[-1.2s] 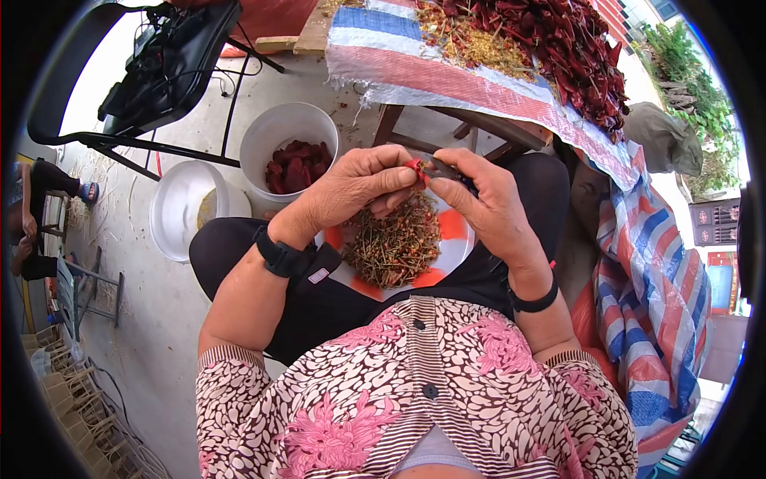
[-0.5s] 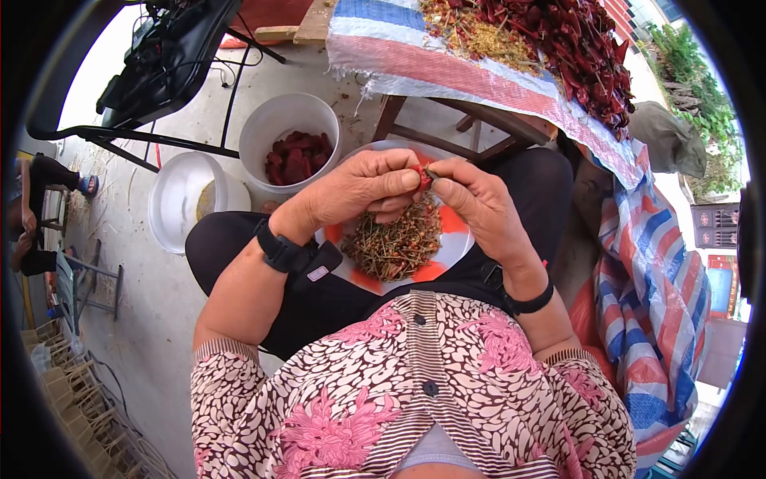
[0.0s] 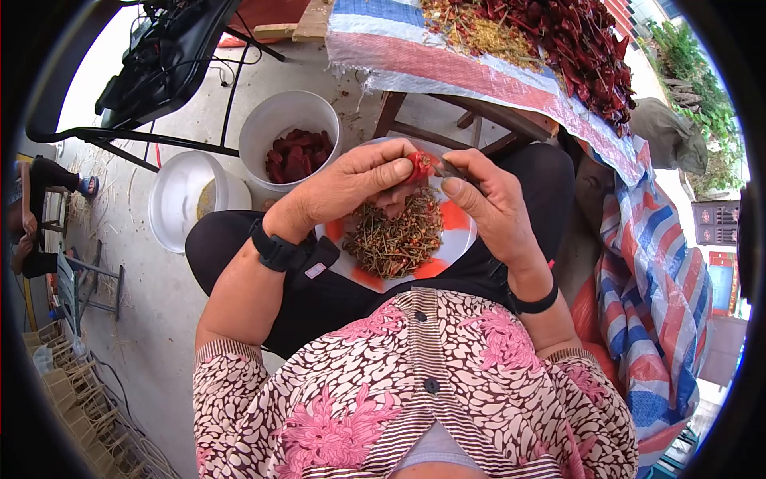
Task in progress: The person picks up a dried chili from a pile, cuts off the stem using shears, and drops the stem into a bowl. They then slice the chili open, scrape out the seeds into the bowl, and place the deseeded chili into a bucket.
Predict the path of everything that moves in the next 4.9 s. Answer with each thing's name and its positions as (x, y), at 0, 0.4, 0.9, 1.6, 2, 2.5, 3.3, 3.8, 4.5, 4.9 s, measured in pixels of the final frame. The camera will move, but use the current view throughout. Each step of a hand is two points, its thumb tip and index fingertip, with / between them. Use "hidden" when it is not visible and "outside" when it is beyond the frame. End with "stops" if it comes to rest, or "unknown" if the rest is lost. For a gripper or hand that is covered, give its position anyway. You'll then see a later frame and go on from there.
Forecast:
dried red chili: (418, 166) (417, 162) (418, 164) (422, 168) (415, 172) (413, 171) (410, 176) (413, 190) (411, 194) (402, 188)
small dark shears: (456, 174) (457, 177) (453, 177) (445, 190) (448, 184) (452, 182) (445, 180) (438, 188) (456, 192) (456, 200)
left hand: (413, 164)/(421, 179) (412, 162)/(419, 174) (414, 166)/(421, 172) (419, 170)/(424, 178) (411, 167)/(414, 183) (408, 159)/(411, 174) (407, 165)/(407, 181) (404, 175)/(414, 189) (404, 175)/(408, 193) (395, 173)/(399, 188)
right hand: (445, 185)/(441, 167) (446, 186)/(449, 161) (443, 188)/(446, 164) (446, 182)/(427, 182) (433, 193)/(442, 167) (435, 196)/(448, 165) (430, 193)/(440, 164) (435, 198)/(426, 184) (437, 206)/(449, 173) (441, 217)/(449, 184)

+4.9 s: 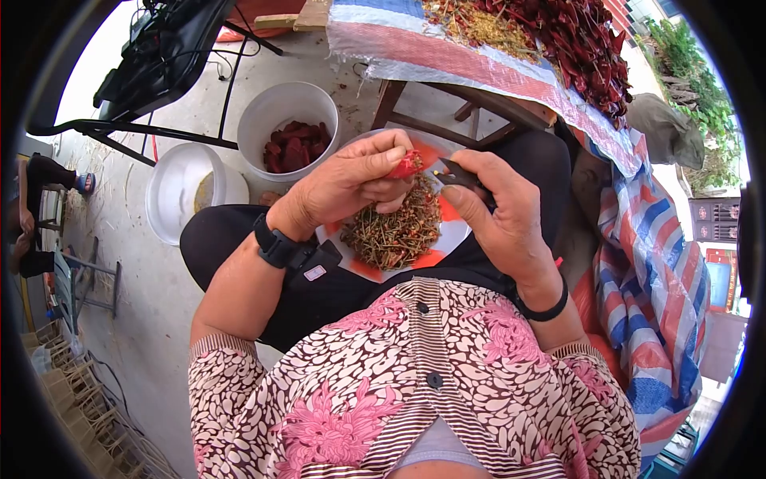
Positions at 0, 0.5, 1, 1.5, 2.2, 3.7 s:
dried red chili: (406, 165) (406, 175) (410, 177) (413, 167) (411, 170) (410, 202)
small dark shears: (460, 177) (446, 180) (432, 184) (448, 176) (437, 179) (437, 205)
left hand: (399, 150)/(403, 166) (403, 156)/(403, 174) (411, 163)/(407, 182) (407, 153)/(408, 170) (409, 154)/(407, 172) (413, 189)/(405, 206)
right hand: (445, 194)/(453, 162) (437, 191)/(442, 167) (434, 190)/(415, 186) (443, 188)/(434, 175) (420, 189)/(428, 164) (426, 223)/(420, 204)

